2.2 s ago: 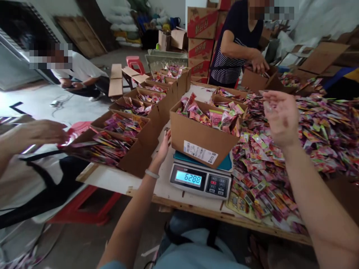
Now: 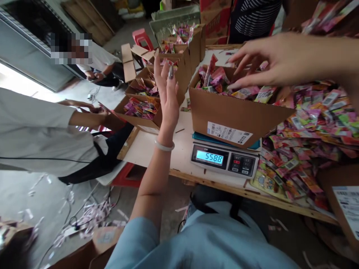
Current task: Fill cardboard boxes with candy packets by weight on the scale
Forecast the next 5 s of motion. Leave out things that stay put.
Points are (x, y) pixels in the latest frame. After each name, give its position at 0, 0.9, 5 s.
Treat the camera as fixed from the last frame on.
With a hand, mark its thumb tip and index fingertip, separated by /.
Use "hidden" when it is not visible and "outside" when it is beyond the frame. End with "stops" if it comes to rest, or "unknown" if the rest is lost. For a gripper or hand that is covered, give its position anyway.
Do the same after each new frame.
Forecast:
open cardboard box of candy packets: (259, 58) (259, 58) (234, 111)
left hand: (167, 79)/(156, 54) (175, 106)/(174, 98) (193, 95)/(206, 96)
right hand: (234, 88)/(227, 68) (319, 46)/(333, 71) (266, 112)/(275, 109)

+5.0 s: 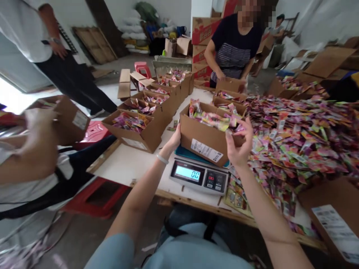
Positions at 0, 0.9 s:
open cardboard box of candy packets: (209, 134) (216, 133)
left hand: (180, 119)/(190, 122) (177, 106)/(183, 97)
right hand: (226, 137)/(233, 136) (260, 126)/(270, 108)

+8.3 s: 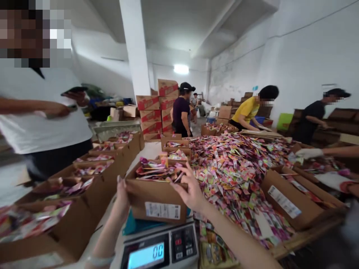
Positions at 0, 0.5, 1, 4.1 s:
left hand: (124, 174)/(137, 174) (123, 180)/(127, 167) (121, 217)/(121, 215) (135, 175)/(136, 161)

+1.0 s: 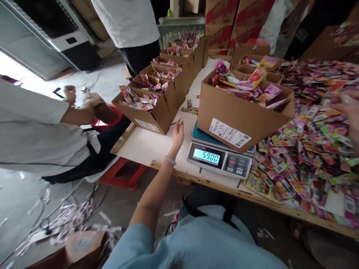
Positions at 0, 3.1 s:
left hand: (183, 120)/(181, 119) (209, 75)/(209, 55)
right hand: (344, 91)/(326, 95) (290, 59)/(289, 40)

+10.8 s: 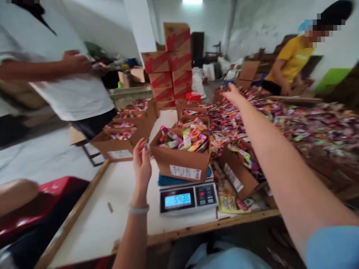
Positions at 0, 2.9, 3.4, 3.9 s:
left hand: (149, 146)/(146, 138) (153, 143)/(151, 132) (146, 159)/(149, 157) (135, 163)/(137, 160)
right hand: (214, 99)/(214, 94) (218, 128)/(228, 125) (211, 117)/(212, 109) unknown

